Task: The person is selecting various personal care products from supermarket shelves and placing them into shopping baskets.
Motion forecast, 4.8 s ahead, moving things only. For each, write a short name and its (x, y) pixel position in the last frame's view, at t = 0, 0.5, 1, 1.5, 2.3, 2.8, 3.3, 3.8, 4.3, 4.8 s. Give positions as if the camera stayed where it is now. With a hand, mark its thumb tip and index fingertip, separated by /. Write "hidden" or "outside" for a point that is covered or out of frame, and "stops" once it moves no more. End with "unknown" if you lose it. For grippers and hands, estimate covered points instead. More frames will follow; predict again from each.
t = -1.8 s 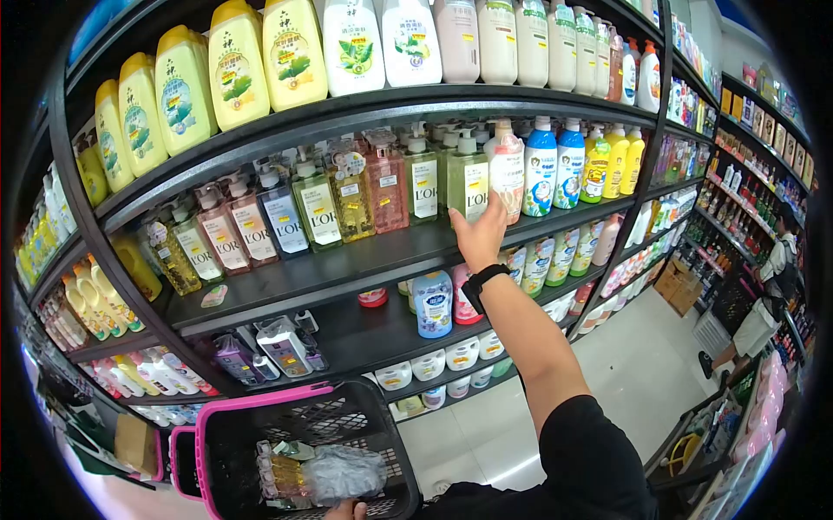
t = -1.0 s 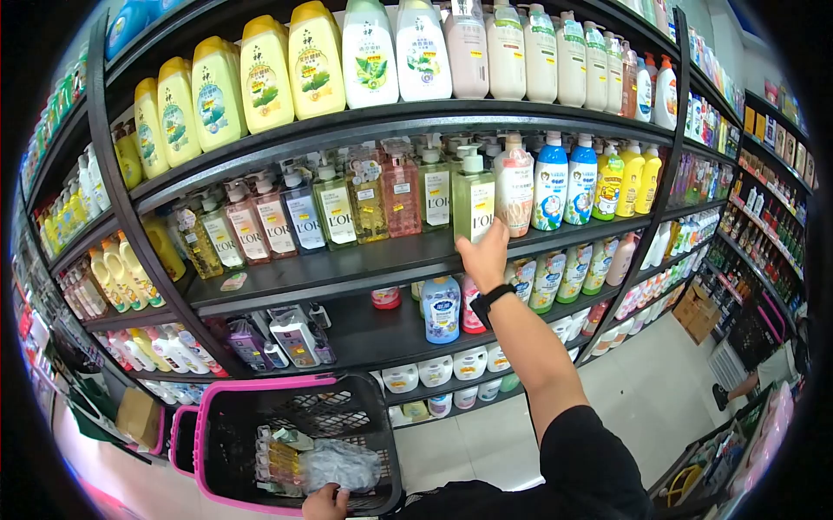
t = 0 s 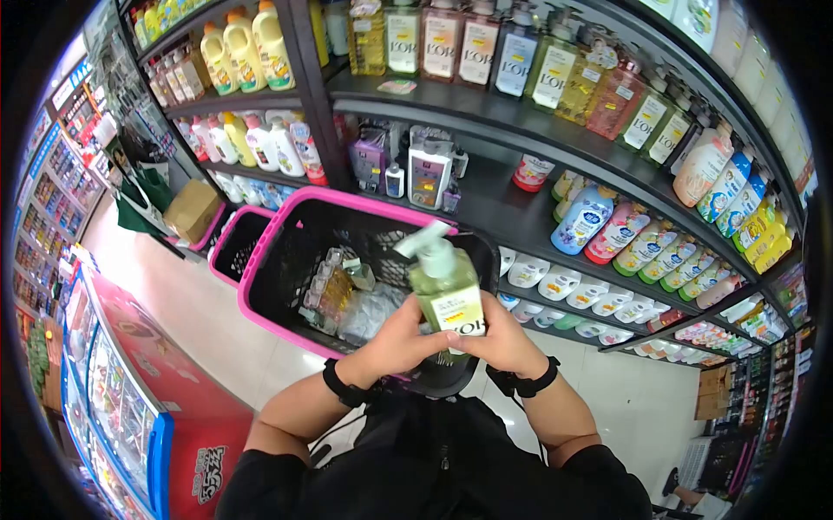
green L'OR pump bottle: (446, 289) (418, 344) (389, 333) (369, 294) (359, 284) stops
left hand: (454, 337)/(453, 288) (364, 344)/(374, 301) (363, 313)/(368, 297) (360, 295)/(364, 288) (348, 282)/(349, 280) (349, 281)/(349, 268) (396, 330)/(401, 308) (470, 385)/(458, 379) (478, 377)/(460, 372) (479, 376)/(458, 369)
right hand: (451, 341)/(456, 298) (420, 375)/(439, 341) (406, 366)/(423, 332) (415, 380)/(424, 362) (419, 374)/(427, 360) (423, 375)/(428, 363) (555, 312)/(555, 304) (697, 201)/(717, 200) (690, 184)/(712, 188) (686, 177)/(709, 183)

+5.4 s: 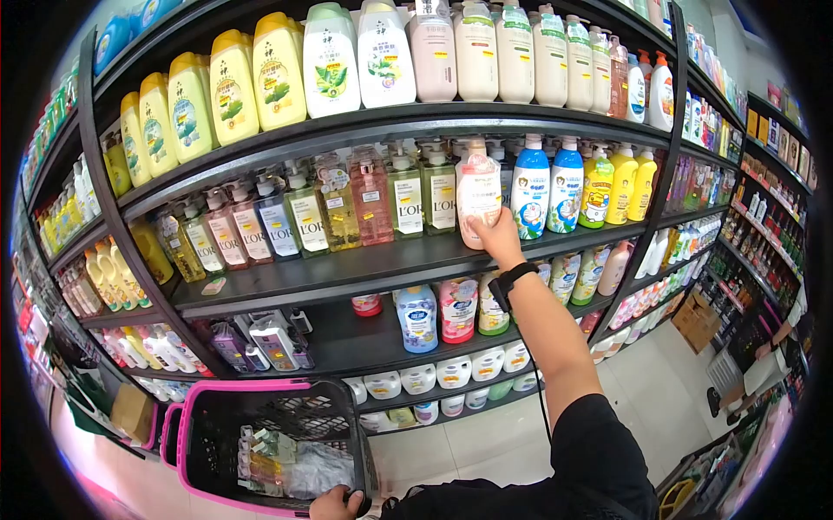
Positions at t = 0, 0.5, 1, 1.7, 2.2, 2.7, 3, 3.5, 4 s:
peach and white pump bottle: (479, 195) (478, 198) (459, 268) (317, 458) (263, 463) (270, 461) (271, 456) (271, 462) (275, 464)
left hand: (359, 492)/(349, 493) (361, 496)/(345, 492) (332, 490)/(332, 492) (327, 490)/(291, 450) (223, 465)/(220, 440) (259, 462)/(257, 449) (267, 459)/(265, 448) (264, 461)/(265, 455) (271, 475)/(264, 459)
right hand: (469, 219)/(494, 207) (469, 217)/(477, 200) (452, 295)/(458, 264) (325, 497)/(302, 449) (280, 492)/(275, 449) (310, 492)/(309, 468) (333, 510)/(334, 495) stops

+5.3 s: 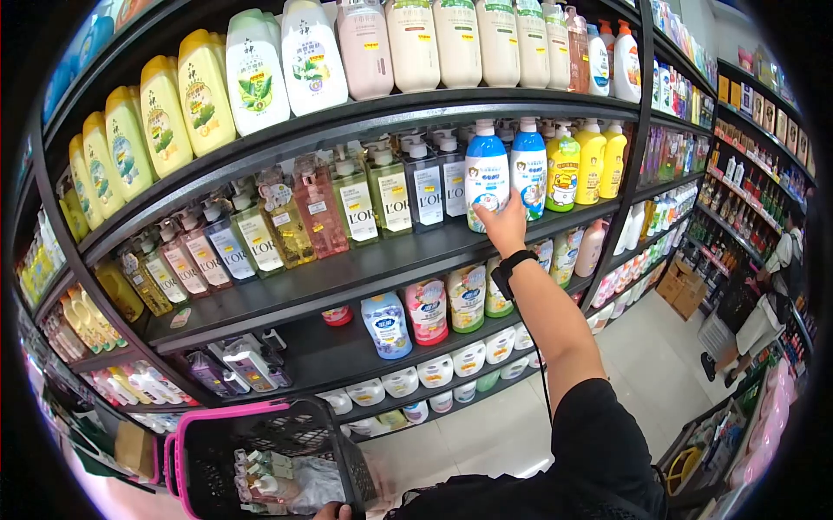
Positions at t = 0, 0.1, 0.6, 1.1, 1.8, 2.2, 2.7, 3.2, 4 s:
blue and white pump bottle: (487, 178) (484, 179) (484, 183) (404, 355) (261, 488) (237, 493) (264, 490) (279, 493) (282, 503)
left hand: (347, 507)/(342, 505) (347, 506)/(339, 505) (341, 507)/(336, 503) (359, 458)/(338, 432) (253, 509)/(219, 465) (211, 491)/(201, 479) (262, 490)/(253, 479) (275, 494)/(274, 489) (288, 502)/(277, 495)
right hand: (478, 207)/(513, 190) (478, 207)/(508, 193) (479, 205)/(485, 196) (414, 394)/(409, 359) (302, 511)/(283, 474) (277, 510)/(262, 480) (310, 517)/(302, 496) (315, 515)/(312, 503) (319, 517)/(314, 509)

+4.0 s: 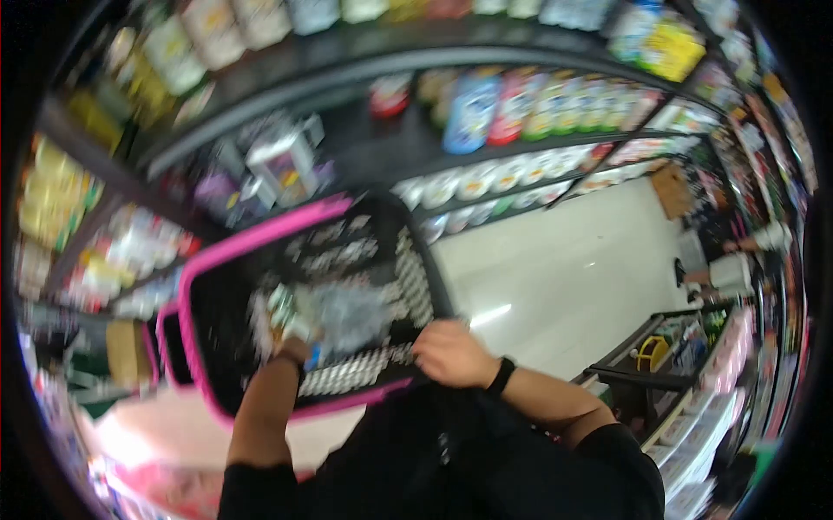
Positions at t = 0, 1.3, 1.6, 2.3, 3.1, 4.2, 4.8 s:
blue and white pump bottle: (634, 29) (634, 23) (632, 23) (628, 23) (548, 207) (322, 292) (312, 287)
left hand: (322, 351)/(304, 345) (477, 324)/(451, 332) unknown
right hand: (423, 361)/(418, 350) (630, 41)/(648, 41) unknown

